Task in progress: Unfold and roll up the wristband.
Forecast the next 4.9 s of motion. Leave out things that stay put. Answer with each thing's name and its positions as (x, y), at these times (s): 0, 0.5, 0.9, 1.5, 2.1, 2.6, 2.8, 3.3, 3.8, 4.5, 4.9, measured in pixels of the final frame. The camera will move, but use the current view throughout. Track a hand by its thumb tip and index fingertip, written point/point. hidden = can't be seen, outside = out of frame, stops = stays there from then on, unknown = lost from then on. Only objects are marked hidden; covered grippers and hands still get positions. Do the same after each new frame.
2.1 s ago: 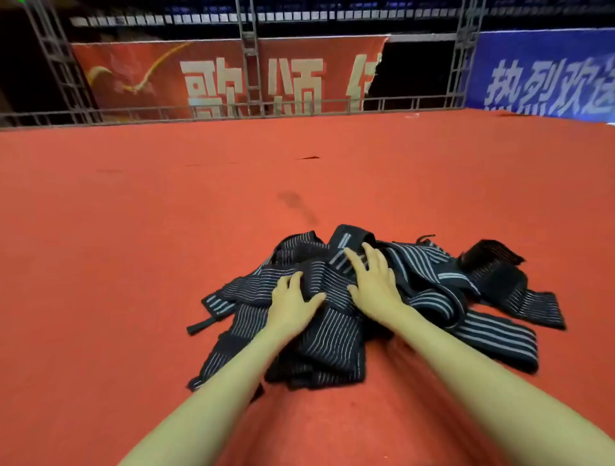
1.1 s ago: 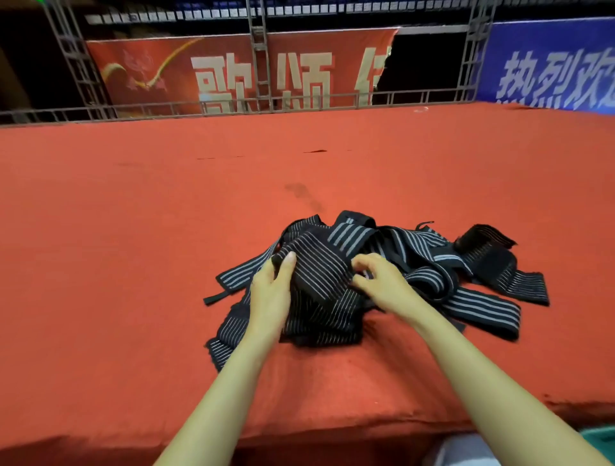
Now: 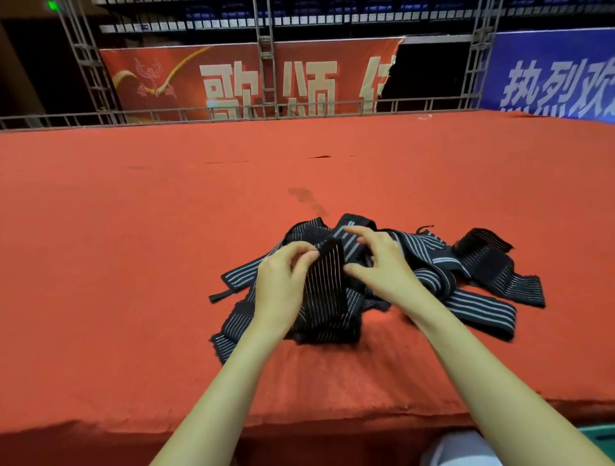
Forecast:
black wristband with thin white stripes: (324, 282) (319, 259) (311, 313) (353, 372) (343, 372) (354, 377) stops
black pinstriped wristband with velcro patch: (234, 331) (234, 331) (234, 331) (234, 331) (234, 331) (257, 309) (252, 308) (244, 283) (299, 272) (328, 299) (328, 300)
left hand: (314, 249)/(320, 253) (276, 255)/(282, 248) (236, 304)/(243, 296) (218, 366)/(227, 345) (320, 379)/(315, 367) (266, 331)/(242, 307) (244, 322)/(232, 307) (230, 254)/(236, 245) (277, 296)/(281, 284) (311, 282)/(302, 288) (281, 291)/(282, 276)
right hand: (343, 263)/(339, 231) (345, 243)/(357, 244) (364, 323)/(370, 306) (410, 348)/(427, 339) (361, 364)/(357, 359) (281, 331)/(278, 296) (270, 340)/(272, 312) (282, 303)/(288, 280) (297, 242)/(299, 226) (349, 269)/(327, 258) (349, 288)/(344, 272)

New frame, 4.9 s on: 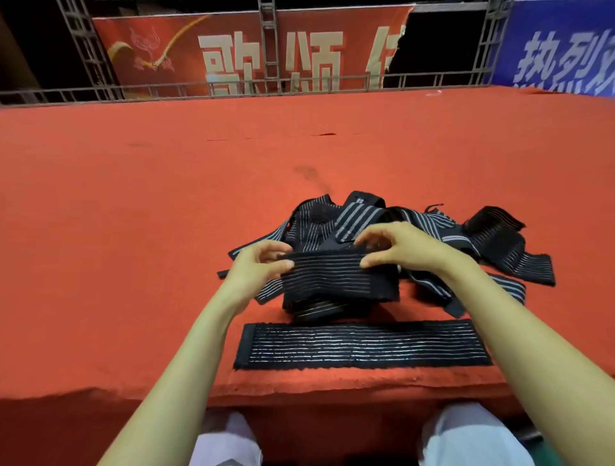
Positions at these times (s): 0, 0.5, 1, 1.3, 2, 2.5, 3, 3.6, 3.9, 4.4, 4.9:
black pinstriped wristband with velcro patch: (338, 276) (330, 256) (342, 324) (352, 337) (350, 342) (351, 327) (354, 327) (349, 344) (355, 345) (351, 344) (362, 344)
left hand: (291, 267)/(292, 252) (264, 266)/(265, 263) (271, 334)/(265, 332) (266, 351)/(265, 337) (245, 349)/(250, 330) (240, 331)/(256, 316) (248, 324)/(236, 311) (247, 336)/(239, 325) (247, 341)/(242, 332) (244, 342)/(235, 332) (251, 347)/(247, 346)
right hand: (360, 265)/(355, 248) (393, 240)/(400, 241) (406, 335)/(417, 327) (437, 322)/(445, 308) (439, 350)/(442, 327) (459, 303)/(456, 296) (460, 302)/(475, 288) (450, 334)/(459, 313) (342, 332)/(338, 331) (272, 356)/(266, 340) (274, 362)/(271, 351)

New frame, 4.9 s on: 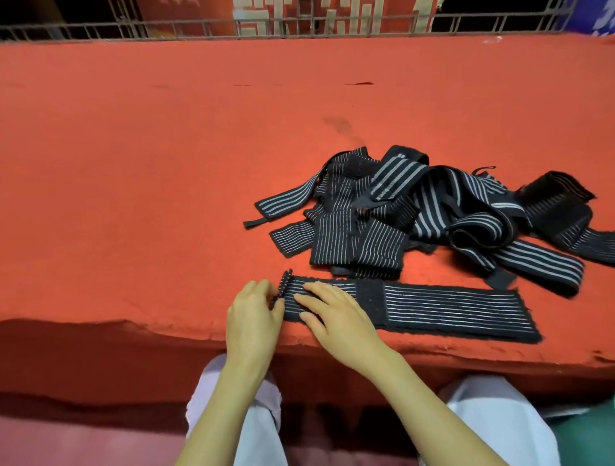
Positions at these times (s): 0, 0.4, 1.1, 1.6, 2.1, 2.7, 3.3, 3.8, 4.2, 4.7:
black pinstriped wristband with velcro patch: (394, 306) (400, 308) (410, 307) (412, 307) (413, 307) (388, 305) (392, 304) (396, 304) (398, 302) (361, 299)
left hand: (278, 297)/(274, 295) (288, 305)/(289, 294) (303, 305)/(307, 293) (303, 296)/(312, 293) (315, 295)/(308, 291) (293, 289)/(295, 288) (302, 302)/(296, 287) (316, 304)/(325, 295) (322, 299)/(312, 289) (291, 298)/(279, 290)
right hand: (301, 313)/(297, 303) (324, 316)/(317, 298) (338, 319)/(333, 307) (341, 321)/(336, 309) (327, 312)/(325, 308) (314, 318)/(312, 303) (326, 319)/(321, 301) (341, 320)/(338, 304) (336, 319)/(334, 302) (307, 312)/(307, 297)

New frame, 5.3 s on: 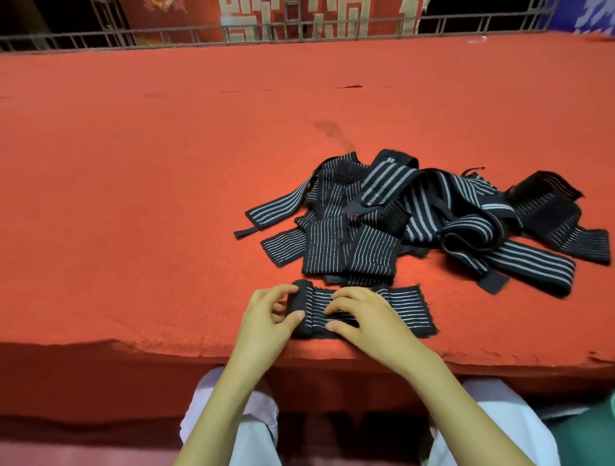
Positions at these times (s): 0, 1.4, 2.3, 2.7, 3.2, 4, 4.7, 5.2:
black pinstriped wristband with velcro patch: (351, 310) (326, 310) (284, 310) (313, 308) (324, 309) (315, 305) (325, 301) (333, 306)
left hand: (301, 312)/(304, 290) (310, 311)/(320, 297) (277, 312)/(265, 296) (308, 296)/(297, 283) (316, 303)/(310, 277) (312, 299)/(292, 289) (343, 302)/(322, 284) (327, 299)/(319, 264)
right hand: (324, 319)/(321, 306) (320, 332)/(322, 311) (299, 331)/(302, 314) (328, 320)/(324, 304) (349, 304)/(362, 313) (335, 300)/(344, 312) (343, 298)/(337, 309) (337, 303)/(340, 275)

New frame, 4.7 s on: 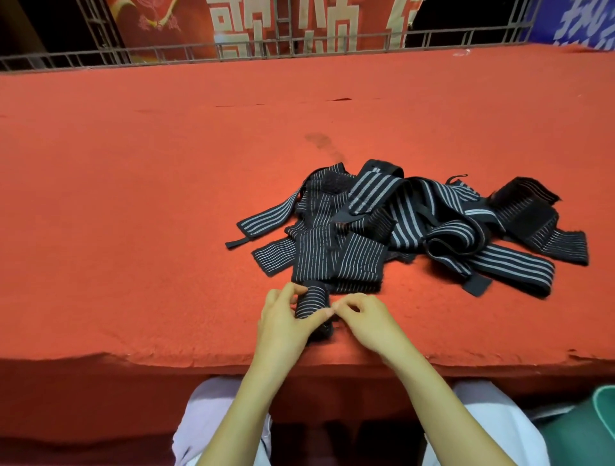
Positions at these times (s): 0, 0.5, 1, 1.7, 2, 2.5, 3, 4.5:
black pinstriped wristband with velcro patch: (313, 307) (320, 312) (300, 299) (241, 267) (214, 262) (204, 259) stops
black wristband with thin white stripes: (360, 259) (360, 259) (360, 259) (360, 259) (360, 259) (360, 259) (360, 259) (324, 241)
left hand: (331, 308)/(311, 291) (316, 306)/(307, 271) (293, 308)/(294, 278) (232, 277)/(227, 249) (205, 273)/(204, 249) (195, 260)/(194, 248) (231, 251)/(230, 238) (294, 207)/(295, 217)
right hand: (332, 304)/(326, 316) (325, 310)/(328, 282) (306, 309)/(300, 269) (241, 273)/(246, 248) (211, 259)/(218, 250) (206, 255)/(206, 247) (242, 249)/(237, 236) (341, 248)/(343, 222)

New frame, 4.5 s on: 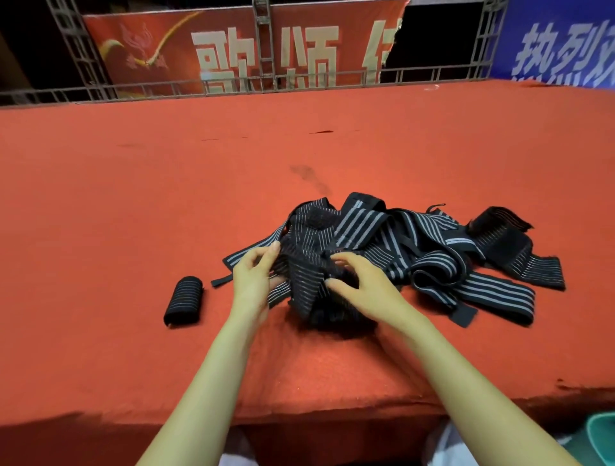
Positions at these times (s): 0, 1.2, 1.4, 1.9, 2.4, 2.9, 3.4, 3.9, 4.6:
black wristband with thin white stripes: (309, 279) (333, 306) (330, 306) (332, 290) (340, 360) (347, 360) stops
black wristband with thin white stripes: hidden (361, 343) (361, 343) (361, 343) (361, 343) (361, 343) (351, 315) (395, 262) (376, 266)
left hand: (279, 245)/(281, 256) (260, 311)/(253, 292) (251, 304)/(261, 289) (234, 287)/(236, 285) (239, 342)/(230, 342) (313, 352)/(299, 347) (333, 314)/(329, 298) (351, 282)/(349, 251) (336, 257)/(336, 267)
right hand: (327, 284)/(328, 258) (420, 301)/(408, 287) (418, 287)/(401, 266) (423, 254)/(419, 258) (413, 334)/(418, 339) (385, 338)/(389, 334) (360, 279)/(359, 278) (403, 244)/(401, 239) (404, 246)/(405, 228)

